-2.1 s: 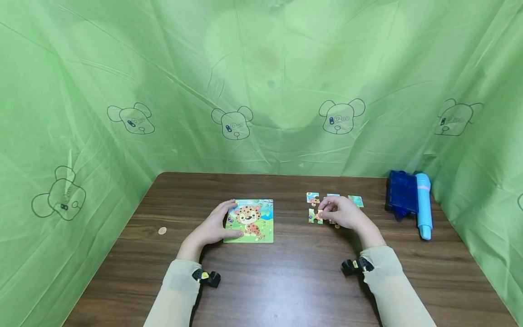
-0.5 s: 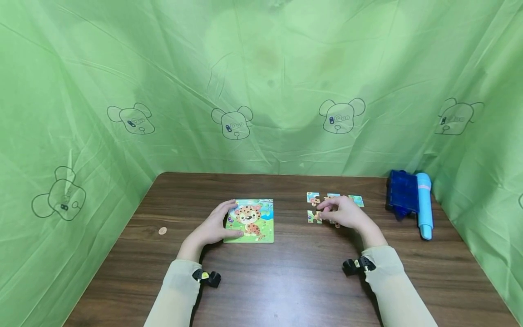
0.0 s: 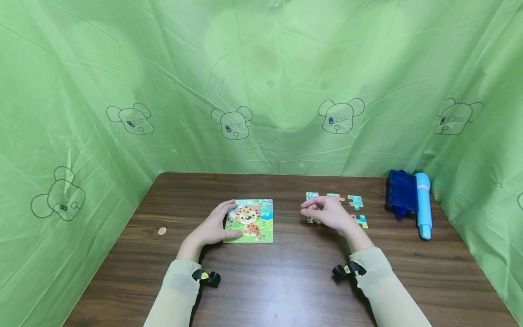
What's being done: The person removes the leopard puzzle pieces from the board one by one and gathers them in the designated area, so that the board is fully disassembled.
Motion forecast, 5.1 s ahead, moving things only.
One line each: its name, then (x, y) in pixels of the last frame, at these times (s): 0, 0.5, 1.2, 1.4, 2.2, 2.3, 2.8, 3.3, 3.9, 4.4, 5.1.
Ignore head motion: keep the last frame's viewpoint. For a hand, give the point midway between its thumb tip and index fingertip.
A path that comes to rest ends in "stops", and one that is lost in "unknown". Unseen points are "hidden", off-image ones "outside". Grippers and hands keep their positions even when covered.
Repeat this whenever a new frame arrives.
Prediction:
green corner puzzle piece with orange marks: (265, 235) (265, 235) (265, 235) (265, 235) (265, 235) (265, 235) (265, 235) (265, 233) (264, 233) (264, 232) (282, 223)
right hand: (302, 213) (273, 226) (263, 230) (264, 230) (263, 234) (264, 235) (264, 234) (263, 232) (264, 232) (265, 229) (284, 220)

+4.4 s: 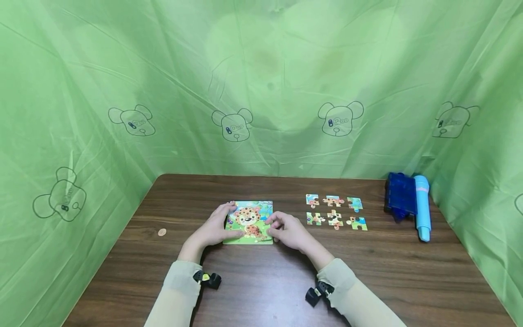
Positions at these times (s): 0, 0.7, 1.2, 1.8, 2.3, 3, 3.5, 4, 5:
green corner puzzle piece with orange marks: (264, 233) (281, 225) (336, 226) (366, 242) (364, 244) (364, 245) (365, 248) (365, 248) hidden
right hand: (265, 231) (284, 221) (339, 220) (367, 235) (368, 242) (368, 242) (369, 246) (369, 247) (297, 219)

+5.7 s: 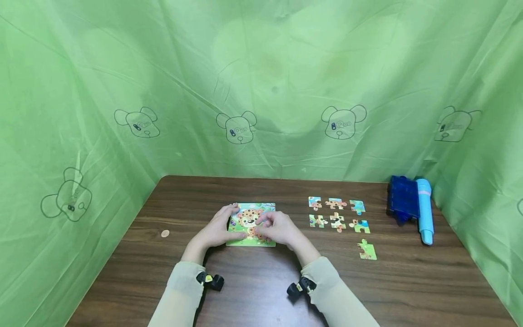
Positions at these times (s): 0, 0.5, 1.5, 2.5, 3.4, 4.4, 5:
leopard body puzzle piece: (252, 239) (252, 239) (252, 237) (252, 236) (253, 234) (281, 228) (321, 226)
right hand: (254, 230) (255, 236) (256, 238) (256, 237) (255, 232) (285, 225) (325, 224)

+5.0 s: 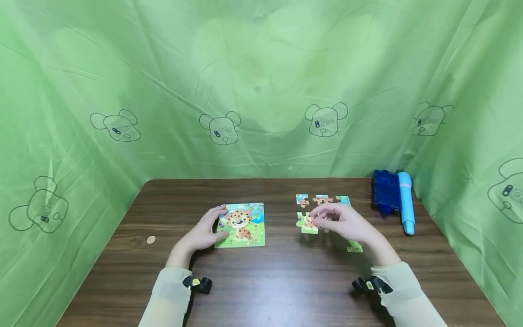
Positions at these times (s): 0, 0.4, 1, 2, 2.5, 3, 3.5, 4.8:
leopard body puzzle piece: (308, 223) (324, 228) (327, 236) stops
right hand: (312, 221) (329, 226) (332, 234) (333, 234) (333, 237) (333, 238) (323, 227) (238, 228)

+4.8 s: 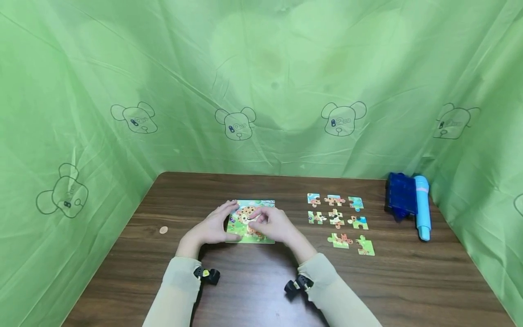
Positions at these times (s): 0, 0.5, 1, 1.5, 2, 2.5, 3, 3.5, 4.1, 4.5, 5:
green grass corner puzzle piece: (235, 233) (235, 233) (235, 233) (235, 231) (235, 230) (237, 228) (260, 220) (297, 221) (319, 230) (317, 234) (317, 235)
right hand: (249, 224) (242, 227) (240, 231) (240, 230) (241, 229) (242, 227) (265, 218) (302, 220) (325, 229) (323, 233) (322, 233)

